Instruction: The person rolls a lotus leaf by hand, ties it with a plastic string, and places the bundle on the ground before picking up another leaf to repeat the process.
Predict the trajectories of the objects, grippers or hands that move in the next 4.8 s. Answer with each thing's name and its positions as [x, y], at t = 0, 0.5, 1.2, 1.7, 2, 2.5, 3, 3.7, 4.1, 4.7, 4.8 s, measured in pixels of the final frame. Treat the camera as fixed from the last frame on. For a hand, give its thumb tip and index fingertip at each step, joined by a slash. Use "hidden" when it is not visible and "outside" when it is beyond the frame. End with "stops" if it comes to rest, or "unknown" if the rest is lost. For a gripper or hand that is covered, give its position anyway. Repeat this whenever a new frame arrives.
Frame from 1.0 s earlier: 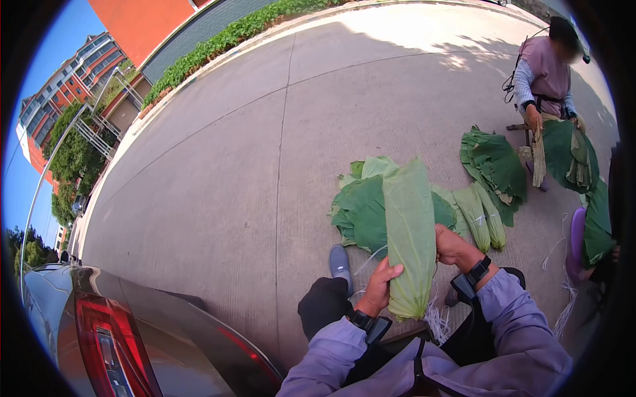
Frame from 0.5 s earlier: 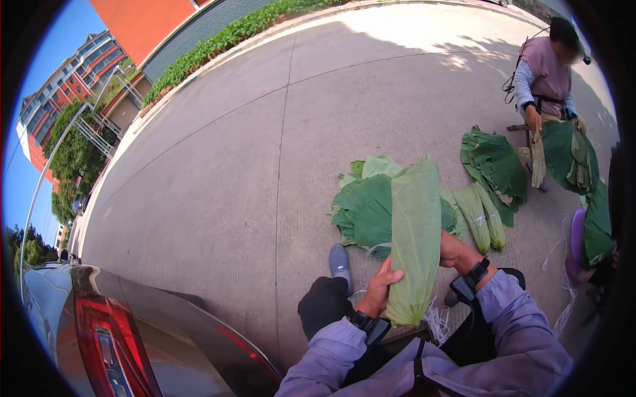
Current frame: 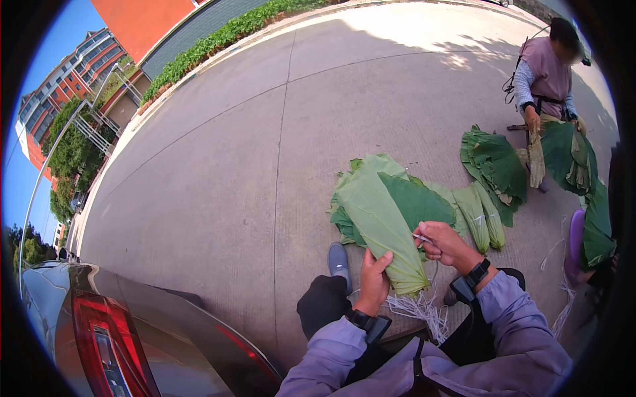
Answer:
rolled pale green lotus leaf bundle: [383, 228] [387, 227] [393, 221] [395, 222] [389, 222] [397, 225] [415, 232] [422, 237] [425, 236] [419, 234] [416, 234]
white plastic string: [424, 240] [435, 276] [437, 278] [437, 278] [435, 275] [434, 240] [385, 233] [374, 266] [375, 275] [373, 269] [372, 267]
left hand: [391, 254]/[388, 238] [395, 254]/[390, 239] [398, 257]/[394, 243] [401, 259]/[397, 246] [393, 255]/[393, 243] [393, 258]/[397, 244] [404, 264]/[407, 243] [405, 268]/[412, 246] [407, 266]/[413, 248] [402, 263]/[407, 247] [401, 262]/[406, 246]
right hand: [422, 226]/[419, 235] [410, 244]/[407, 244] [408, 248]/[402, 239] [408, 250]/[402, 240] [413, 246]/[407, 245] [425, 225]/[420, 228] [417, 232]/[408, 231] [411, 252]/[400, 250] [415, 248]/[405, 247] [413, 242]/[404, 238] [415, 241]/[407, 237]

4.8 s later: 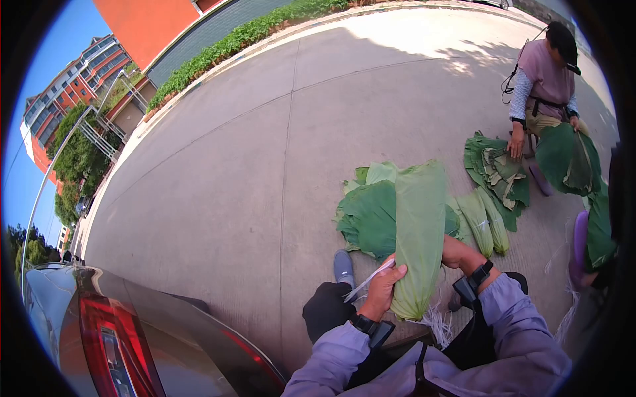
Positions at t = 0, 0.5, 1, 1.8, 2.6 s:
white plastic string: [377, 272] [379, 268] [372, 268] [398, 278] [410, 280]
left hand: [404, 267]/[409, 251] [408, 264]/[414, 251] [401, 263]/[401, 248] [411, 270]/[399, 248] [414, 282]/[410, 252]
right hand: [418, 246]/[410, 242] [419, 244]/[410, 238] [424, 255]/[422, 258] [417, 250]/[421, 260] [417, 267]/[419, 264]

